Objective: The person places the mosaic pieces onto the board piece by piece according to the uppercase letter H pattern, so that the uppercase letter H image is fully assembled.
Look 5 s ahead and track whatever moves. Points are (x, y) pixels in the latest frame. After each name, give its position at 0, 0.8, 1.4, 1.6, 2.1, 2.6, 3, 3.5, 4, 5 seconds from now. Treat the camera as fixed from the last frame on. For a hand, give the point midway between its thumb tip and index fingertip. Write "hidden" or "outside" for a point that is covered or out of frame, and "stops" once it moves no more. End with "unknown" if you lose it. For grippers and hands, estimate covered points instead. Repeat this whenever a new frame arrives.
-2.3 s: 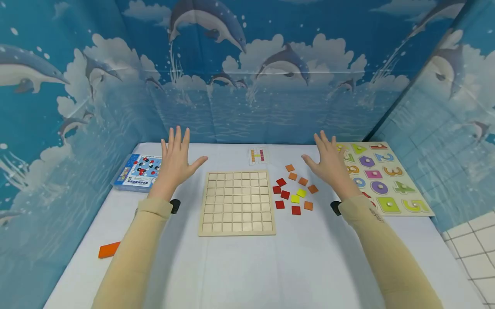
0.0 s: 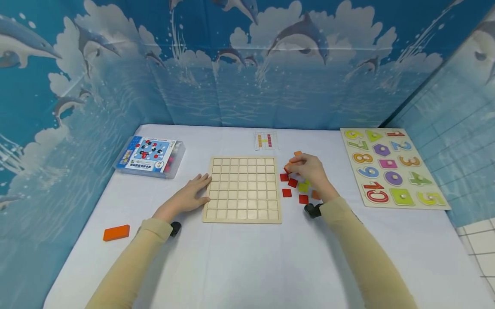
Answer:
orange square tile: (288, 168) (229, 166) (226, 169) stops
orange square tile: (313, 170) (313, 170) (313, 170) (313, 170) (313, 170) (313, 170) (313, 170) (312, 170) (312, 170) (299, 164)
right hand: (296, 165) (238, 166) (234, 167) (235, 167) (277, 165) (320, 160) (322, 160) (319, 164) (318, 168) (308, 163)

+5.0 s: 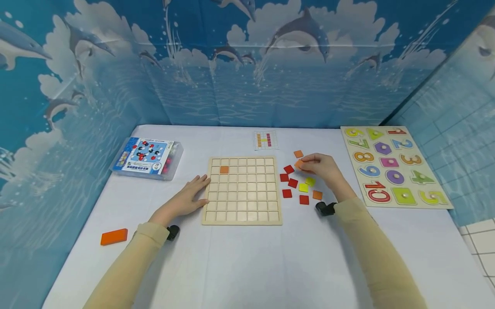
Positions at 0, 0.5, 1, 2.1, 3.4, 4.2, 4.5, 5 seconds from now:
orange square tile: (299, 164) (240, 171) (224, 176) stops
right hand: (308, 163) (250, 169) (232, 176) (254, 178) (325, 188) (324, 195) stops

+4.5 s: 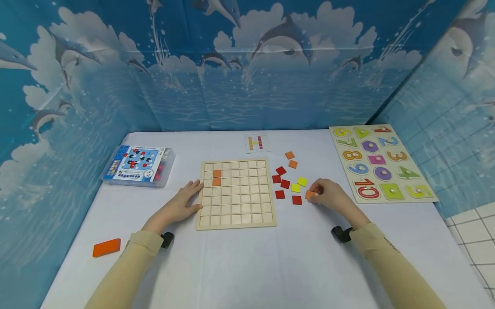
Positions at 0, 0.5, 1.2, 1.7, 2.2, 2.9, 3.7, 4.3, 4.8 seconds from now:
orange square tile: (311, 195) (311, 196) (282, 183) (228, 183) (216, 189) stops
right hand: (317, 196) (319, 195) (290, 183) (238, 183) (224, 189) (225, 189) (263, 165) (304, 156) (304, 157)

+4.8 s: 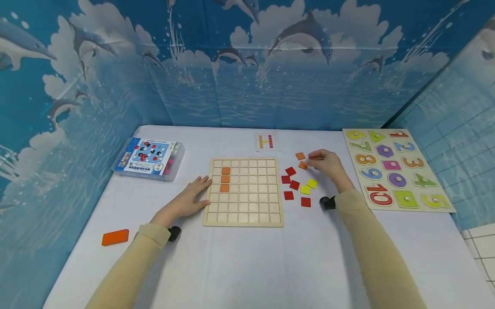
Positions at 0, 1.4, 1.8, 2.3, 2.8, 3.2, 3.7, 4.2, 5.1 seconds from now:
orange square tile: (303, 165) (303, 165) (303, 165) (304, 164) (279, 169) (240, 187) (223, 195) stops
right hand: (315, 159) (311, 165) (312, 165) (312, 164) (288, 168) (248, 188) (233, 195) (233, 196) (279, 164)

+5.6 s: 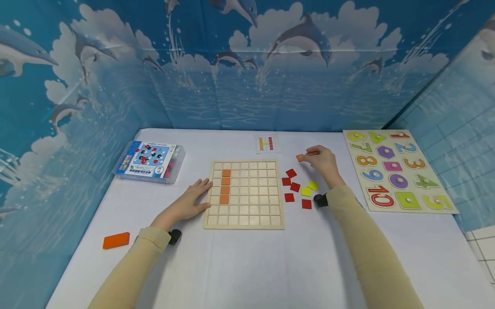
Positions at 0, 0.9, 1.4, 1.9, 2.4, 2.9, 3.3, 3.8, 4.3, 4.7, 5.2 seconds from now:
orange square tile: (300, 158) (300, 158) (300, 159) (299, 158) (299, 158) (292, 160) (249, 190) (225, 207) stops
right hand: (311, 154) (309, 154) (309, 156) (308, 159) (308, 159) (301, 160) (259, 188) (234, 206) (232, 208) (233, 209) (254, 202)

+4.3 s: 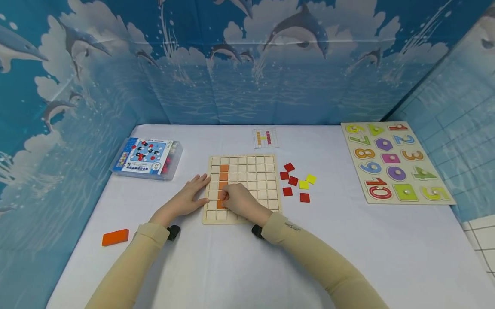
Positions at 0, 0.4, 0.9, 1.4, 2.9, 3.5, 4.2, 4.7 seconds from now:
yellow square tile: (311, 179) (311, 179) (311, 179) hidden (311, 178) (312, 178) (299, 176) (250, 179)
right hand: (230, 204) (232, 205) (252, 197) (311, 174) (319, 180) (321, 181) (310, 175) (260, 178)

